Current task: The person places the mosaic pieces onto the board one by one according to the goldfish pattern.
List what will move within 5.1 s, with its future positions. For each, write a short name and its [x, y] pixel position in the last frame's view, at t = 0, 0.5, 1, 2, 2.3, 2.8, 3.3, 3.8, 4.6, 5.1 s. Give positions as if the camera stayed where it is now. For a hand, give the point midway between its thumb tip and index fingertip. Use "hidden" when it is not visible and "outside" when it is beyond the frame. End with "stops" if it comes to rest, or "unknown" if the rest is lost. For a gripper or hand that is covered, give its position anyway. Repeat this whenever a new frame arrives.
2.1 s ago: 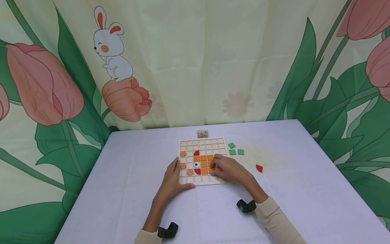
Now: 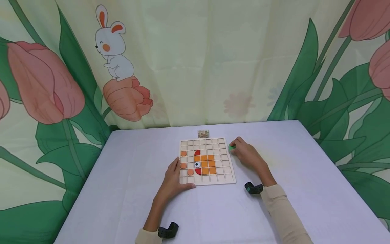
green square tile: [231, 148] [222, 146] [217, 146] stops
green square tile: hidden hidden hidden hidden hidden hidden [233, 145] [233, 146] [222, 150] [216, 151]
right hand: [234, 149] [224, 148] [218, 147] [217, 146] [219, 145] [231, 143] [234, 146] [235, 146] [224, 151] [217, 152]

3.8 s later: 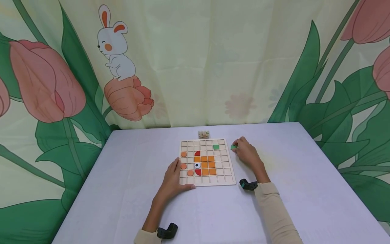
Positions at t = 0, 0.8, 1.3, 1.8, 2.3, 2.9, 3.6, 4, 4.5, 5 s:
green square tile: [233, 147] [223, 151] [217, 152] stops
green square tile: [243, 153] [243, 153] [243, 153] [243, 153] [243, 153] [242, 152] [241, 151] [241, 152] [238, 153] [226, 151]
right hand: [236, 148] [224, 152] [218, 153] [218, 153] [218, 153] [224, 150] [240, 151] [242, 154] [239, 154] [228, 153]

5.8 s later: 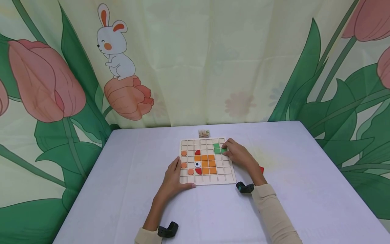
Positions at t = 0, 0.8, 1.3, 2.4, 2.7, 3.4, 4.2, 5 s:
red quarter-circle tile: [262, 169] hidden hidden [253, 166] [254, 166] [252, 167] [234, 164] [219, 168]
right hand: [225, 152] [228, 151] [243, 157] [256, 167] [256, 169] [252, 170] [234, 168] [219, 172]

